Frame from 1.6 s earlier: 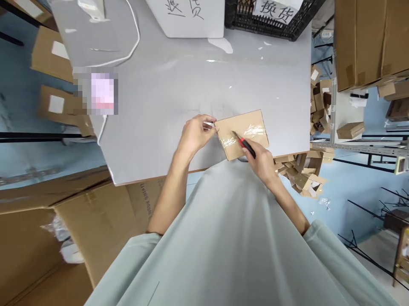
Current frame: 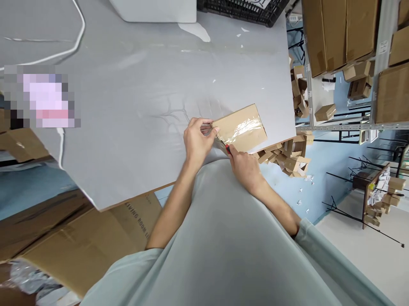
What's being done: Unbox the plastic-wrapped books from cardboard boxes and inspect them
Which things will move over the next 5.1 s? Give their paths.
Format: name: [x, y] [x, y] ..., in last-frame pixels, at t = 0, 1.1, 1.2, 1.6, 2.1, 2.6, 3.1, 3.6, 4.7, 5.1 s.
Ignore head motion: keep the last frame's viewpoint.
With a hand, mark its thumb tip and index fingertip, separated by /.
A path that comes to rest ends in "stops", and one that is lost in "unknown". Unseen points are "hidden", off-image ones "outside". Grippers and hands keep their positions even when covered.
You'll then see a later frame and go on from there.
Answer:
small cardboard box: [240, 130] [240, 130] [240, 130] [236, 130] [245, 124] [242, 125] [237, 127] [239, 127] [259, 118] [238, 120]
red and black utility knife: [228, 149] [267, 133] [265, 133] [262, 133] [267, 132] [262, 129] [262, 128] [274, 150] [273, 131] [273, 131]
left hand: [217, 129]/[214, 122] [230, 138]/[212, 120] [231, 136]/[211, 119] [222, 135]/[210, 119] [259, 121]/[258, 115] [258, 122]/[257, 116] [257, 124]/[257, 116] [257, 125]/[257, 115] [265, 139]/[267, 97] [227, 139]/[218, 125]
right hand: [233, 156]/[231, 147] [265, 136]/[263, 137] [264, 134]/[261, 137] [262, 134]/[258, 134] [270, 134]/[264, 127] [266, 132]/[261, 124] [266, 132]/[263, 129] [275, 151]/[271, 147] [276, 117]/[266, 119] [262, 126]/[257, 121]

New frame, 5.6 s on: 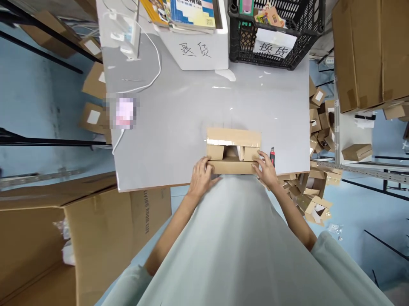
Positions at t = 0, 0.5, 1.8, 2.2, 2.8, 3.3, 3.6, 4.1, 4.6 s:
tan book with colorful semicircles: hidden hidden hidden [236, 156] [236, 156] [236, 156] [236, 156] [244, 150] [233, 155]
left hand: [216, 175]/[214, 173] [235, 165]/[236, 160] [206, 141]/[212, 129] [208, 133]/[206, 125] [226, 154]/[227, 149] [215, 165]/[211, 149] [219, 172]/[214, 142] [232, 164]/[233, 143] [219, 147]/[236, 149]
right hand: [254, 164]/[252, 161] [253, 152]/[248, 143] [252, 144]/[255, 127] [247, 145]/[256, 129] [242, 154]/[236, 151] [255, 160]/[256, 154] [260, 166]/[261, 156] [242, 153]/[248, 141] [237, 167]/[232, 159]

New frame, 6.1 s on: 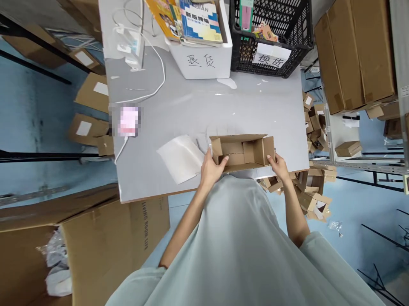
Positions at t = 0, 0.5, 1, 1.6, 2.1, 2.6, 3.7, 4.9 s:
small cardboard box: [242, 152] [244, 135] [246, 146] [248, 144] [281, 137] [302, 143] [297, 141] [297, 141]
translucent white plastic wrap: [181, 158] [181, 158] [181, 158] [181, 158] [181, 158] [181, 158] [194, 155] [253, 150]
tan book with colorful semicircles: [185, 156] [185, 156] [185, 156] [185, 156] [185, 156] [185, 156] [186, 157] [226, 157]
left hand: [227, 157]/[210, 146] [211, 144]/[211, 147] [227, 166]/[222, 157] [235, 153]/[230, 142] [256, 117]/[259, 122] [300, 113]/[295, 116] [182, 163]/[173, 159] [229, 156]/[227, 155]
right hand: [267, 154]/[266, 155] [277, 147]/[275, 155] [270, 165]/[267, 156] unknown

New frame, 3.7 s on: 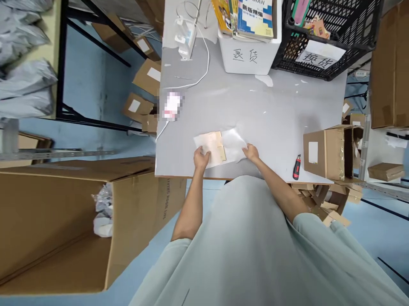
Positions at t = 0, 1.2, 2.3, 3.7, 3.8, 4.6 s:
translucent white plastic wrap: [220, 146] [281, 154] hidden [278, 180] [283, 181] [334, 188]
tan book with colorful semicircles: [213, 147] [248, 154] [255, 159] [241, 153] stops
left hand: [209, 152]/[202, 147] [253, 154]/[250, 152] [252, 158]/[255, 157] [278, 181]/[277, 157] [283, 176]/[278, 154] [339, 192]/[335, 177]
right hand: [242, 148]/[244, 148] [288, 160]/[281, 158] [260, 164]/[259, 164] [285, 173]/[284, 175] [290, 171]/[291, 166] [340, 183]/[331, 179]

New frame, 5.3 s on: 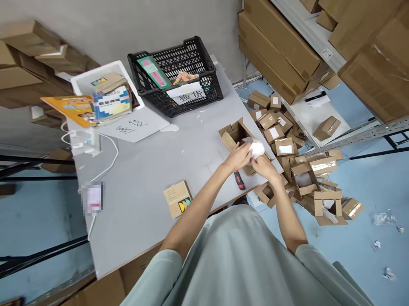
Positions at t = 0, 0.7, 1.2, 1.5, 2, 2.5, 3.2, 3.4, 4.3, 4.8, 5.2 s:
translucent white plastic wrap: [256, 150] [243, 146] [234, 166] stops
tan book with colorful semicircles: [178, 199] [178, 199] [180, 198] [186, 197] [186, 196] [169, 207] [171, 195] [167, 194] [167, 196] [169, 190] [165, 203]
left hand: [251, 150]/[253, 151] [235, 151]/[235, 144] [171, 202]/[173, 198] [170, 212]/[170, 209] [169, 214]/[168, 204] [134, 218]/[146, 212] [119, 207]/[153, 199] [111, 207]/[140, 201] [122, 220]/[135, 203] [125, 209]/[144, 198] [106, 217]/[134, 204]

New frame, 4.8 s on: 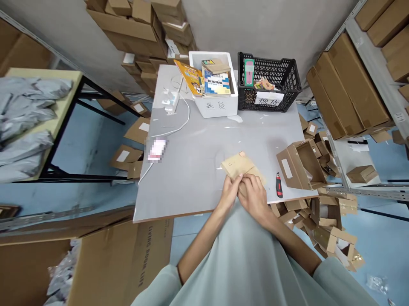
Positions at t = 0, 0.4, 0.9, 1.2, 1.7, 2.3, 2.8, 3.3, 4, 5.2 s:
tan book with colorful semicircles: [243, 170] [238, 179] [242, 174] [239, 173] [236, 169] [251, 178] [249, 179] [248, 180] [223, 189] [249, 180]
left hand: [242, 172]/[241, 169] [233, 172]/[234, 170] [234, 175]/[233, 167] [231, 176]/[230, 166] [232, 176]/[226, 161] [243, 186]/[243, 176] [236, 184]/[237, 176] [234, 185]/[234, 173] [229, 179]/[246, 178] [237, 177]/[238, 174]
right hand: [239, 188]/[236, 180] [247, 181]/[247, 174] [251, 177]/[250, 173] [247, 177]/[248, 172] [244, 181]/[247, 166] [260, 175]/[252, 173] [270, 172]/[253, 173] [269, 179]/[253, 175] [236, 201]/[229, 187] unknown

